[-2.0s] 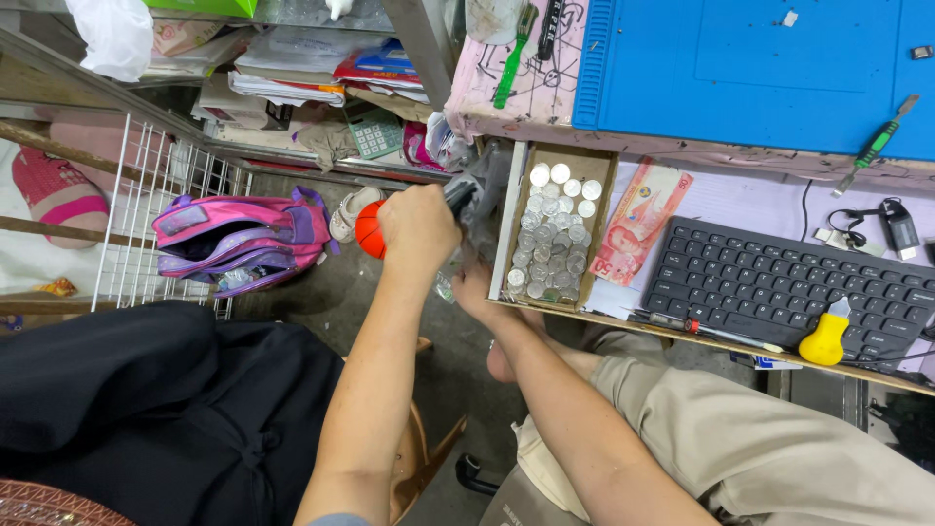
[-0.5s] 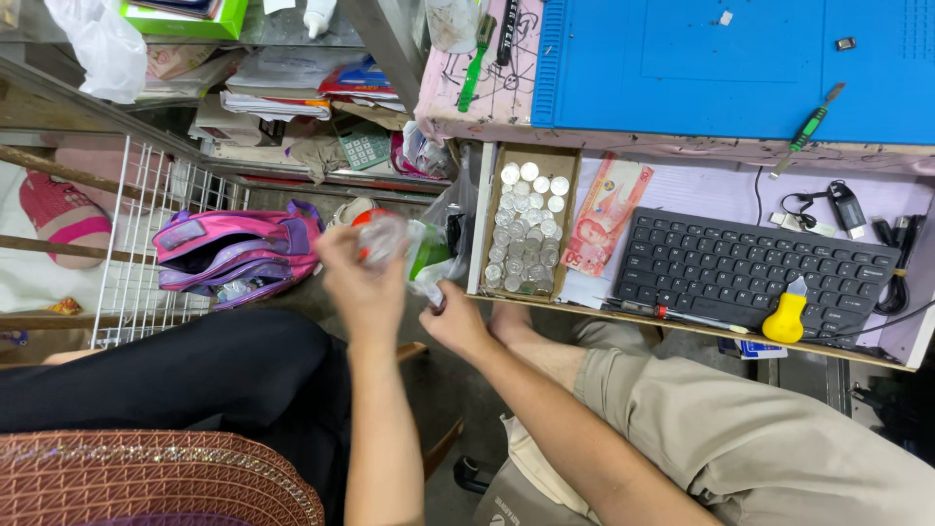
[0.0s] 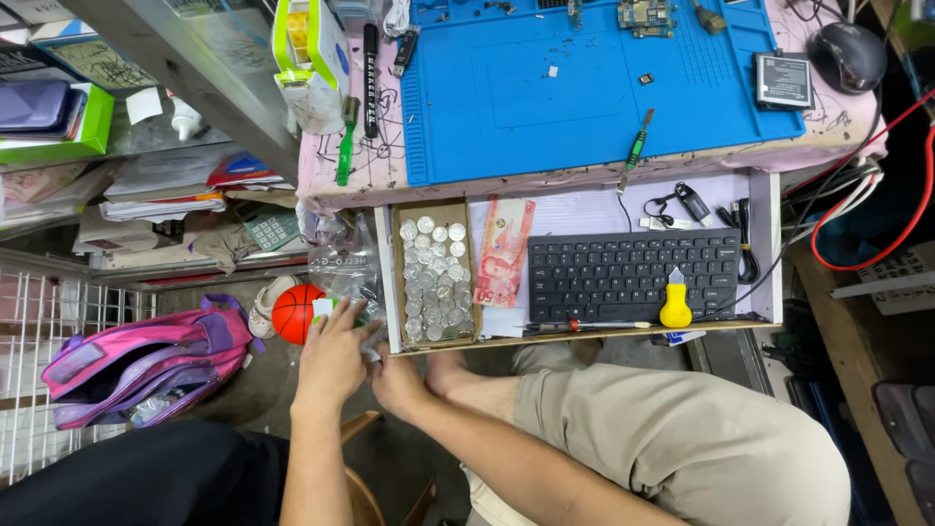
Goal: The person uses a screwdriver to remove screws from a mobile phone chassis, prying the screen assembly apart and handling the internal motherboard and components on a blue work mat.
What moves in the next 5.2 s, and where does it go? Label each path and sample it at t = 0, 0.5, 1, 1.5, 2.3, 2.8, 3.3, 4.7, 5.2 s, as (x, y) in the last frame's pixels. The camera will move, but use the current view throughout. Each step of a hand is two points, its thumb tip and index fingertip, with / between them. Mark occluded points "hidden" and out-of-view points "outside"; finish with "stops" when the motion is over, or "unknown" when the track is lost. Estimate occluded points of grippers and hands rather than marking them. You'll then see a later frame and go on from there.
cream cloth: (486, 501) (486, 501) (486, 501) (486, 501) (583, 516) (620, 462) (584, 501) (396, 347) (490, 325)
left hand: (364, 352)/(378, 320) (385, 321)/(384, 321) (382, 352)/(383, 331) (416, 429)/(411, 406) outside outside outside/(588, 524) (402, 366)/(386, 325) (502, 244)/(500, 233)
right hand: (371, 361)/(367, 352) (381, 367)/(380, 359) (390, 410)/(384, 404) (554, 362)/(563, 354) outside/(626, 500) (647, 519)/(631, 487) (673, 456)/(670, 420) (691, 115)/(686, 93) (635, 93)/(638, 79)

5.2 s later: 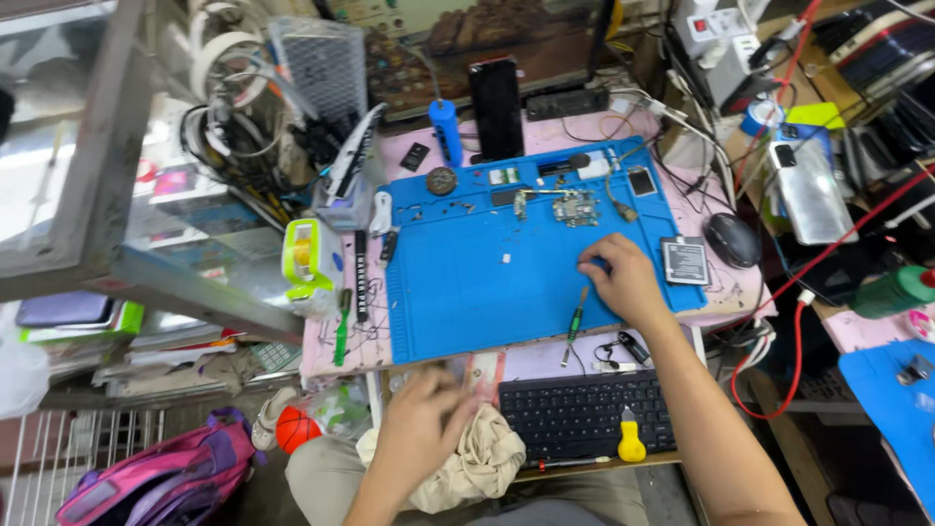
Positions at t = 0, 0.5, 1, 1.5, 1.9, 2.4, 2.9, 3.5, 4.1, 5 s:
green precision screwdriver: (576, 321) (576, 321) (576, 321) (576, 321) (576, 321) (576, 321) (576, 321) (576, 321) (576, 321) (449, 272)
U-shaped phone motherboard: (545, 197) (545, 197) (545, 197) (576, 190) (570, 189) (575, 240) (610, 220) (591, 237) (609, 237) (613, 274)
small shielded circuit board: (576, 210) (576, 210) (576, 210) (576, 210) (576, 198) (562, 265) (565, 263) (556, 290) stops
small dark square component: (617, 317) (605, 251) hidden hidden hidden hidden hidden hidden hidden hidden
left hand: (472, 407)/(472, 394) (598, 251)/(596, 247) (501, 182)/(499, 176) (556, 198)/(543, 175) (528, 207)/(521, 197) (527, 249)/(522, 238) (558, 274)/(551, 248) (513, 294)/(533, 286) (547, 267)/(552, 242) (465, 271)/(457, 270)
right hand: (582, 269)/(584, 259) (602, 259)/(608, 248) (609, 253)/(611, 243) (615, 246)/(613, 241) (616, 248)/(614, 243) (599, 269)/(606, 234) (633, 238)/(636, 236) (618, 249)/(619, 230) (631, 238)/(625, 225) (627, 236)/(626, 228)

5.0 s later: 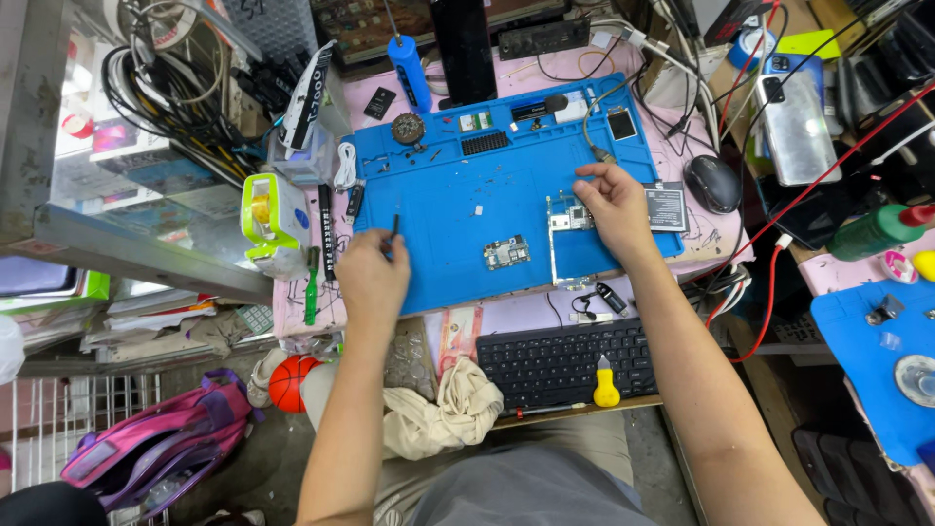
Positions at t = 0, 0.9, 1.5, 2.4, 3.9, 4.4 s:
U-shaped phone motherboard: (567, 226) (553, 201) stops
left hand: (406, 240)/(398, 239) (493, 261)/(485, 244) (492, 254)/(488, 245) (492, 246)/(494, 244) (409, 153)/(396, 158) (468, 172)/(463, 167)
right hand: (579, 183)/(578, 174) (521, 268)/(511, 236) (522, 273)/(515, 240) (521, 267)/(514, 237) stops

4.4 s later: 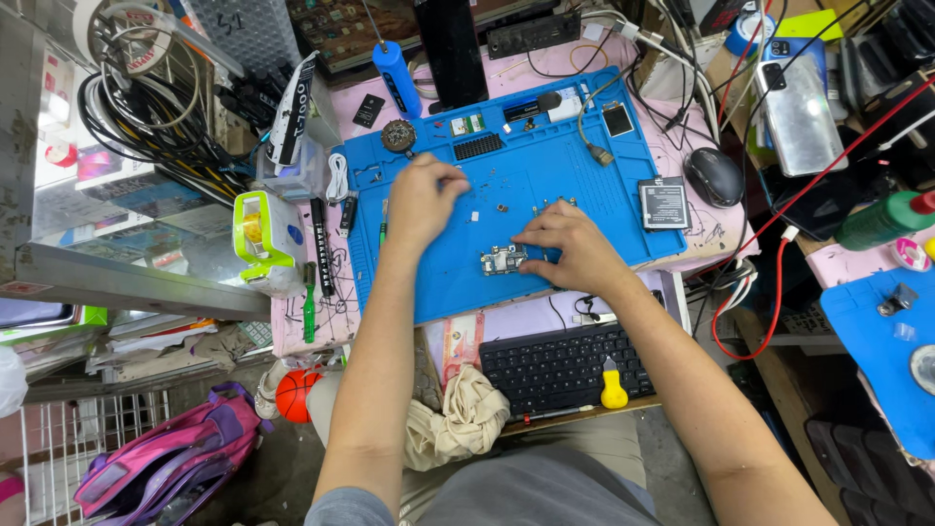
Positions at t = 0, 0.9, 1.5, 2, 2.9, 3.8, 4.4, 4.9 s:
small shielded circuit board: (503, 260) (510, 254) (510, 255) (510, 253) (508, 255) (508, 256) (536, 227) (570, 195)
small black camera module: (501, 207) (501, 207) (507, 206) (525, 159) stops
left hand: (463, 183)/(458, 178) (537, 126)/(534, 117) (506, 212)/(512, 194) (525, 162)/(527, 153) (520, 125)/(519, 122) (420, 110)/(416, 97) (438, 277)/(435, 274) (472, 251)/(466, 248)
right hand: (523, 273)/(515, 241) (529, 268)/(522, 236) (529, 267)/(523, 236) (530, 266)/(522, 235) (529, 265)/(521, 234) (527, 266)/(519, 236) (556, 224)/(553, 215) (593, 188)/(591, 182)

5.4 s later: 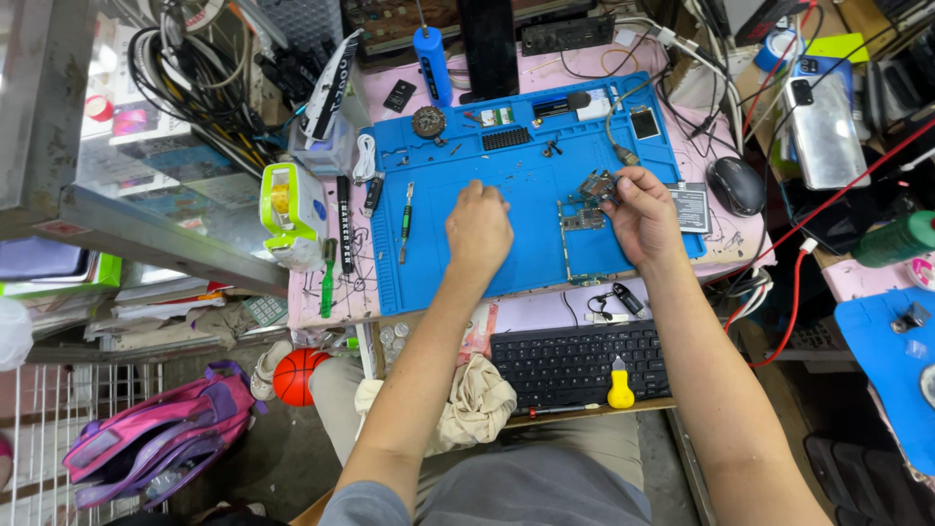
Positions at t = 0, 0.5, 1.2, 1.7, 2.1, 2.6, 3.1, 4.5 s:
small shielded circuit board: (598, 187) (592, 188) (564, 213) (532, 237) (530, 248) (530, 254) (510, 250) (509, 257)
left hand: (503, 204)/(496, 204) (407, 162)/(408, 154) (558, 242)/(556, 198) (530, 265)/(525, 216) (527, 276)/(528, 226) (527, 280)/(529, 232) (499, 237)/(489, 271) (502, 247)/(520, 234)
right hand: (624, 181)/(622, 175) (621, 182)/(620, 174) (601, 197)/(594, 190) (597, 199)/(596, 190) (597, 202)/(598, 193) (598, 204)/(599, 195) (599, 202)/(600, 193) (595, 191)/(589, 187)

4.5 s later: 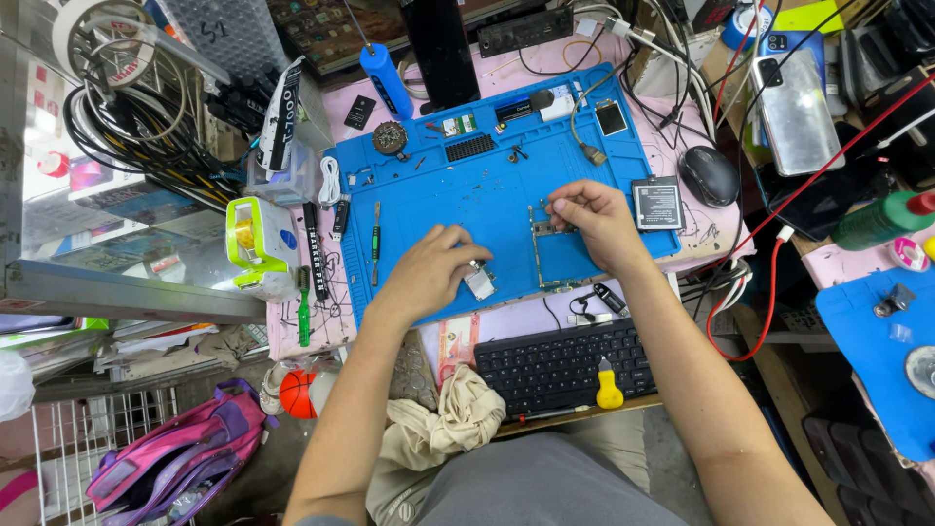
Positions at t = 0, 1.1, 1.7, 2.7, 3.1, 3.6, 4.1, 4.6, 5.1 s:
left hand: (469, 272)/(486, 257) (498, 149)/(505, 136) (502, 144)/(514, 129) (475, 189)/(501, 177) (488, 184)/(508, 165) (490, 214)/(475, 175) (504, 216)/(474, 173) (451, 220)/(429, 184) (488, 288)/(472, 245)

